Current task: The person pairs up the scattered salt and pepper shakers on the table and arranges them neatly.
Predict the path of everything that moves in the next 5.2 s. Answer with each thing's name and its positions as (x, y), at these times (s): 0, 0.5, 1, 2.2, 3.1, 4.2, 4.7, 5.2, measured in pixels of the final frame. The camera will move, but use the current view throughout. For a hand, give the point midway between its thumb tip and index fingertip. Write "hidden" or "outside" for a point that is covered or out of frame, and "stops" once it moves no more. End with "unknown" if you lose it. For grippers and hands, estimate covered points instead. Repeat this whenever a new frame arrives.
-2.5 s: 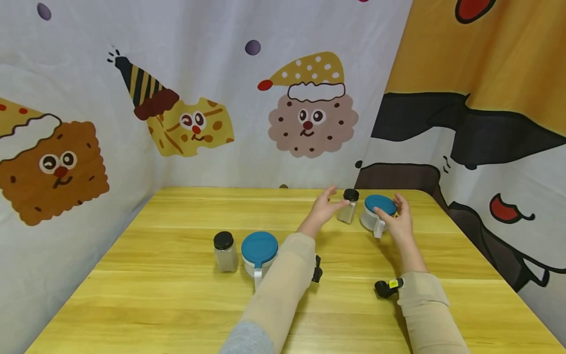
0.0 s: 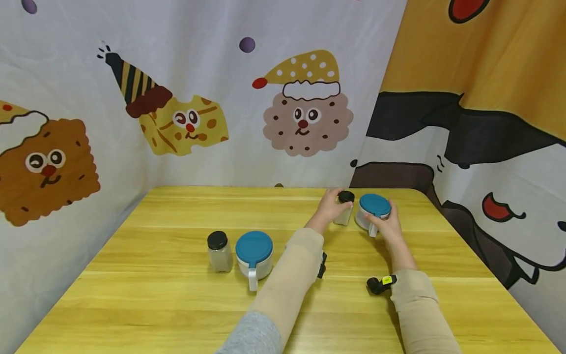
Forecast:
glass shaker with black cap: (343, 208) (343, 209) (343, 210) (342, 214) (344, 216) (340, 217) stops
left hand: (350, 195) (350, 196) (349, 198) (349, 202) (351, 204) (346, 205) stops

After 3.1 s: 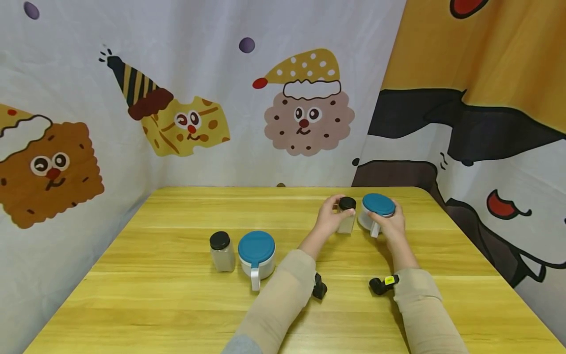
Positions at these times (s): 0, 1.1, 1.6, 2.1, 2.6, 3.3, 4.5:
glass shaker with black cap: (346, 215) (342, 217) (340, 218) (343, 219) (345, 223) (344, 227) (340, 234)
white handled pot with blue lid: (377, 212) (373, 213) (371, 212) (375, 213) (377, 213) (377, 216) (374, 224)
left hand: (353, 203) (348, 204) (346, 205) (349, 207) (352, 212) (351, 215) (347, 221)
right hand: (385, 205) (381, 205) (379, 205) (382, 205) (385, 207) (385, 209) (382, 216)

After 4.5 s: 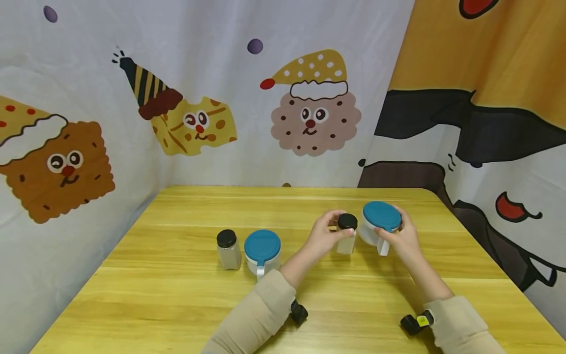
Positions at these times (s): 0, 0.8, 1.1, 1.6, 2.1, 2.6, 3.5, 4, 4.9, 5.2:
glass shaker with black cap: (346, 234) (345, 239) (345, 241) (341, 243) stops
white handled pot with blue lid: (380, 224) (380, 229) (380, 232) (378, 236) (375, 239) (376, 241) (378, 246) (377, 249) stops
left hand: (353, 222) (351, 227) (351, 230) (348, 232) stops
right hand: (388, 216) (387, 222) (387, 225) (386, 229) (384, 232) (384, 234) (386, 239) (385, 242) (384, 245) (382, 246)

